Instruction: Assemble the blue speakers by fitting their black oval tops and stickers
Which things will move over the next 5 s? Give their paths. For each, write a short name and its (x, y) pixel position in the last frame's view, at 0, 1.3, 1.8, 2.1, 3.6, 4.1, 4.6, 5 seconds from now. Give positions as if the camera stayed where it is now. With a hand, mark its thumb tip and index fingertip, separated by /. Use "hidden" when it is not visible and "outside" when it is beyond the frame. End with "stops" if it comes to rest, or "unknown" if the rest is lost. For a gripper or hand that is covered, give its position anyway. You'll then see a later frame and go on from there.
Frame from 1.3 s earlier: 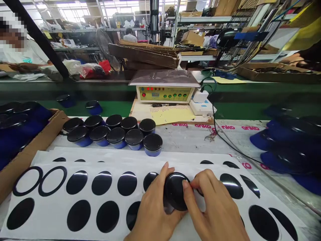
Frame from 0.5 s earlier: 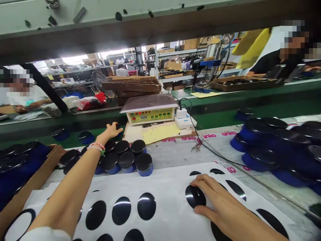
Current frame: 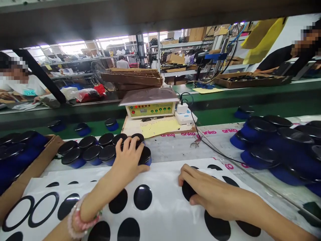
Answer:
blue speaker: (144, 157) (171, 199) (170, 198) (167, 196) (114, 123) (112, 125) stops
blue speaker: (138, 140) (138, 140) (138, 140) (138, 140) (138, 140) (180, 211) (177, 203) (177, 203)
black oval sticker: (190, 191) (219, 192) (174, 199) (175, 200) hidden hidden hidden hidden
black oval sticker: (218, 226) (218, 226) (218, 226) (218, 226) (218, 226) (223, 225) (203, 214) (176, 201)
left hand: (147, 166)/(145, 147) (181, 219)/(163, 178) (181, 219)/(166, 181) (180, 218)/(166, 181) (128, 117)/(124, 113) (180, 214)/(183, 180) (187, 223)/(166, 175) (187, 226)/(168, 176)
right hand: (199, 202)/(184, 192) (223, 186)/(231, 199) (181, 184)/(187, 197) (179, 185)/(185, 196) unknown

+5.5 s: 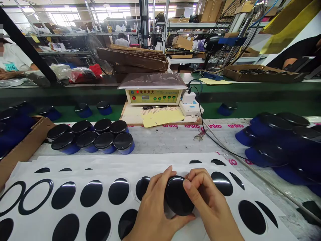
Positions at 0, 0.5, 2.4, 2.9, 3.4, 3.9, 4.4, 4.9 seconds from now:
blue speaker: (179, 195) (178, 195) (106, 108) stops
blue speaker: (124, 143) (124, 143) (170, 193) (171, 194) (175, 194) (181, 196) stops
black oval sticker: (222, 183) (222, 183) (224, 184) (244, 194) (215, 211) (181, 195) stops
left hand: (186, 213)/(172, 168) (184, 209)/(172, 169) (171, 201)/(165, 177) (171, 202)/(164, 175) (182, 212)/(166, 172) (186, 218)/(169, 168) (185, 217)/(170, 170) (185, 215)/(171, 171)
right hand: (188, 180)/(192, 193) (188, 180)/(192, 192) (227, 189)/(222, 181) (258, 185)/(263, 201) (225, 197)/(224, 209) (192, 183)/(194, 194) (190, 184)/(194, 196) (190, 184)/(194, 194)

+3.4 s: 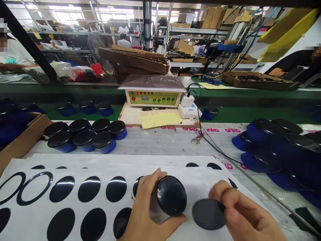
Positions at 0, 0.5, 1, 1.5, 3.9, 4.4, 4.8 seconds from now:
blue speaker: (171, 196) (177, 198) (176, 198) (176, 198) (99, 107) stops
blue speaker: (117, 130) (117, 130) (117, 130) (117, 130) hidden hidden (175, 210)
black oval sticker: (209, 214) (176, 198) (175, 197) (174, 197) hidden hidden hidden
black oval sticker: (245, 222) (245, 222) (245, 222) (245, 222) (261, 230) (230, 223) (206, 217)
left hand: (176, 214)/(162, 173) (180, 221)/(165, 170) (180, 219)/(167, 171) (180, 218)/(168, 173) unknown
right hand: (219, 200)/(218, 212) (188, 185)/(189, 196) (186, 186)/(190, 198) (185, 186)/(189, 197) outside/(271, 240) (269, 230)/(266, 229) unknown

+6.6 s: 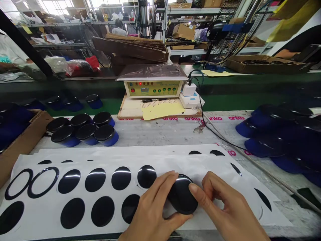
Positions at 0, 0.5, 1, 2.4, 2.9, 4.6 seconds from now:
blue speaker: (182, 194) (117, 102) (58, 104) stops
blue speaker: (103, 120) (103, 120) (103, 120) (154, 185) (154, 188) (73, 101)
black oval sticker: (147, 177) (147, 177) (147, 177) (173, 189) (162, 186) hidden
left hand: (184, 210)/(177, 172) (129, 117)/(124, 94) (110, 109)/(105, 107) (167, 203)/(148, 158) (168, 207)/(152, 160) (106, 150)/(102, 132)

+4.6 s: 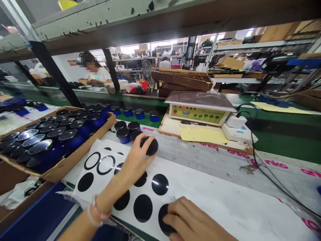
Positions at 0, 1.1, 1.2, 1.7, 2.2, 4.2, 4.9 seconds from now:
blue speaker: (149, 145) (188, 211) (188, 210) (192, 208) (191, 205) (150, 115) (150, 115)
blue speaker: (136, 137) (136, 137) (136, 137) (136, 137) (136, 137) (136, 137) (141, 164)
black oval sticker: hidden hidden (206, 219) (196, 217) (195, 217) hidden hidden
black oval sticker: (160, 184) (160, 184) (160, 184) (160, 184) (160, 184) (160, 184) (159, 191)
left hand: (152, 155)/(153, 140) (195, 237)/(191, 189) (196, 237)/(189, 187) (194, 234)/(191, 186) (195, 235)/(186, 183) (152, 131)/(152, 125) (144, 165)/(138, 155)

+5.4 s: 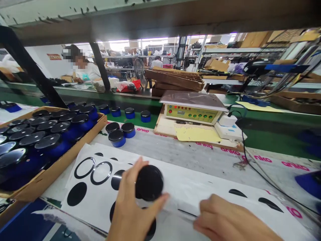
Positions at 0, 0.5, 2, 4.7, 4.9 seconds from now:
blue speaker: (149, 183) (186, 211) (192, 210) (146, 119) (146, 119)
blue speaker: (128, 130) (128, 130) (128, 130) (182, 213) (185, 217)
black oval sticker: (144, 221) (144, 221) (144, 221) (205, 224) (188, 215)
left hand: (159, 190)/(141, 160) (195, 238)/(178, 181) (191, 231)/(184, 183) (190, 236)/(176, 183) (189, 237)/(176, 183)

